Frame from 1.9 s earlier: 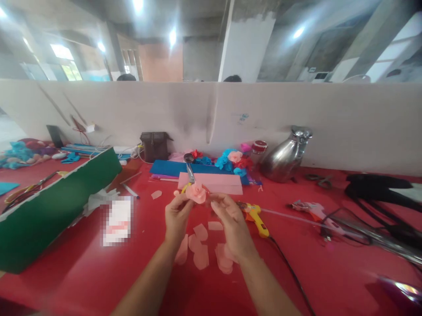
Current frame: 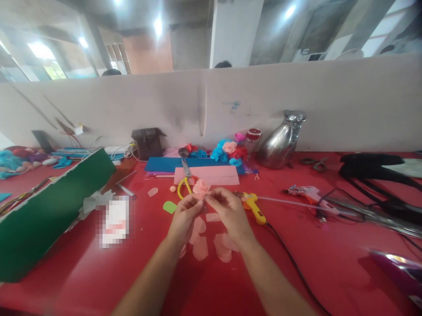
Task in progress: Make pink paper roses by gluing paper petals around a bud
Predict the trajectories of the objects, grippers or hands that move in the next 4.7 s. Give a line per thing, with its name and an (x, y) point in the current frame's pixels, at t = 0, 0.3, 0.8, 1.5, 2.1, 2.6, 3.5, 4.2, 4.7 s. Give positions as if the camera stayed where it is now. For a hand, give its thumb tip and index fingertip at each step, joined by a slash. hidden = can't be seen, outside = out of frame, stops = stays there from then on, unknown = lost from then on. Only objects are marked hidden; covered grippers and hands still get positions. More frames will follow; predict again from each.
pink paper rose: (202, 189) (202, 190) (200, 192) (202, 193) (202, 195) (199, 194) (191, 190) stops
yellow hot glue gun: (251, 200) (251, 200) (251, 200) (251, 200) (251, 200) (251, 200) (250, 187) (236, 202) (237, 202)
left hand: (203, 201)/(203, 201) (204, 202)/(205, 198) (202, 201)/(205, 201) (201, 199)/(201, 198) (197, 200)/(199, 195) (199, 198)/(200, 196) (192, 195)/(193, 196) (193, 197)/(192, 201) (194, 198)/(195, 198)
right hand: (207, 195)/(208, 198) (205, 197)/(206, 198) (205, 198)/(204, 199) (206, 196)/(203, 193) (204, 199)/(201, 195) (220, 192)/(217, 190) (243, 202)/(240, 192) (233, 209)/(225, 212) (234, 209)/(225, 204)

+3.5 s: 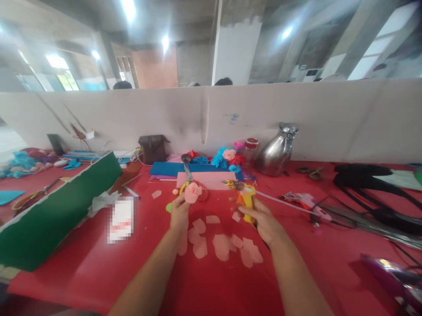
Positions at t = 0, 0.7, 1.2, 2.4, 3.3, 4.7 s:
pink paper rose: (193, 192) (193, 191) (195, 192) (196, 192) (190, 185) (202, 193)
yellow hot glue gun: (246, 190) (233, 202) (234, 202) (233, 201) (241, 201) (247, 206)
left hand: (194, 197)/(194, 198) (194, 199)/(193, 203) (195, 200)/(196, 199) (195, 201)/(195, 203) (193, 194)/(193, 195) (204, 203)/(203, 203)
right hand: (239, 204)/(238, 195) (231, 209)/(223, 212) (231, 209)/(224, 205) (230, 207)/(224, 205) (236, 200)/(237, 207) (208, 198)/(211, 197)

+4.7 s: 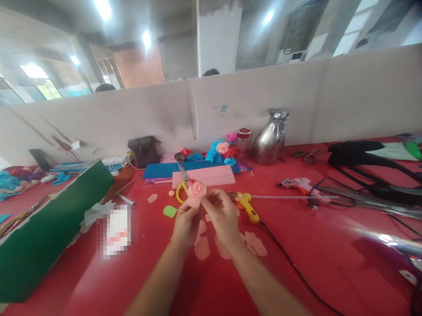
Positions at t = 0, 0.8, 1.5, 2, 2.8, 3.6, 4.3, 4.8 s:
right hand: (203, 197)/(206, 195) (208, 196)/(209, 196) (207, 203)/(203, 196) (210, 198)/(208, 196) (209, 197)/(208, 202) (201, 199)/(202, 198) (212, 193)/(209, 192) (208, 196)/(208, 200)

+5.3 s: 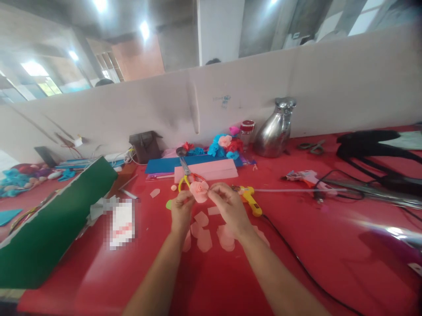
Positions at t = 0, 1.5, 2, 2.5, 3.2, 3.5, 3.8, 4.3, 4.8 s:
pink paper rose: (199, 190) (200, 193) (196, 188) (199, 192) (190, 183) (193, 181) stops
yellow hot glue gun: (248, 193) (248, 193) (248, 193) (248, 193) (248, 193) (246, 194) (246, 191) (242, 175) (226, 184)
left hand: (196, 198)/(198, 194) (201, 197)/(203, 194) (197, 194)/(197, 192) (195, 196)/(196, 194) (194, 191)/(194, 190) (194, 190)/(195, 189) stops
right hand: (211, 190)/(211, 197) (210, 190)/(208, 194) (209, 190)/(207, 200) (202, 196)/(205, 206) (210, 189)/(209, 195) (244, 199)/(249, 197) (244, 199)/(244, 196) (234, 186)/(235, 184) (220, 194)/(223, 193)

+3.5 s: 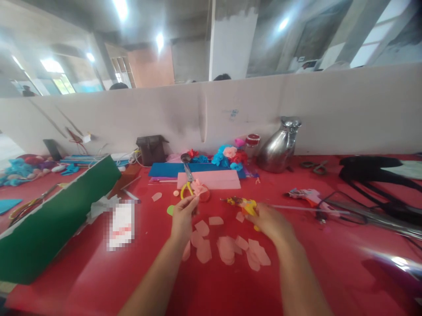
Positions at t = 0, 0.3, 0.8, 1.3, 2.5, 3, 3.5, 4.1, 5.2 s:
pink paper rose: (197, 188) (198, 187) (197, 188) (198, 187) (169, 175) (196, 186) (197, 186) (198, 186) (201, 187)
yellow hot glue gun: (249, 206) (248, 204) (247, 188) (231, 194) (250, 189) (226, 200) (225, 200) (226, 200) (253, 199)
left hand: (198, 197)/(199, 196) (200, 198)/(198, 193) (198, 199)/(197, 194) (198, 199)/(196, 193) (175, 187)/(172, 182) (197, 197)/(196, 193) (198, 198)/(197, 193) stops
right hand: (246, 212)/(251, 211) (245, 211)/(245, 209) (239, 197)/(239, 196) (224, 205)/(227, 203) (242, 194)/(237, 200) (221, 205)/(223, 212) (220, 205)/(227, 216) (220, 204)/(228, 216) (248, 201)/(255, 209)

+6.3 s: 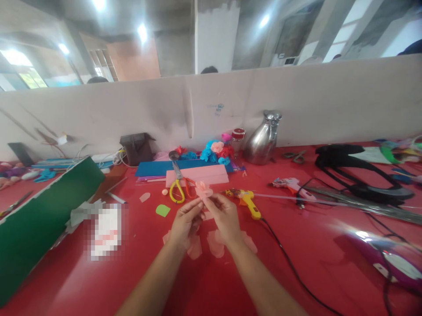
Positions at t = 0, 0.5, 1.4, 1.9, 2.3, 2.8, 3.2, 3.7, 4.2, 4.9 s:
pink paper rose: (203, 190) (202, 192) (197, 198) (195, 189) (198, 189) (195, 186) (191, 186) (201, 192) (205, 192) (198, 188)
left hand: (204, 204)/(203, 198) (204, 205)/(202, 199) (201, 205)/(199, 200) (199, 203)/(199, 201) (200, 203)/(200, 200) (197, 201)/(195, 195) (193, 199)/(194, 194) (205, 206)/(204, 201) (207, 207)/(207, 199) (200, 202)/(198, 199)
right hand: (205, 198)/(203, 198) (205, 201)/(206, 198) (213, 201)/(207, 200) (208, 199)/(207, 198) (203, 201)/(205, 197) (231, 195)/(230, 193) (247, 200)/(250, 199) (195, 201)/(199, 198) (201, 198)/(201, 201) (246, 204)/(250, 203)

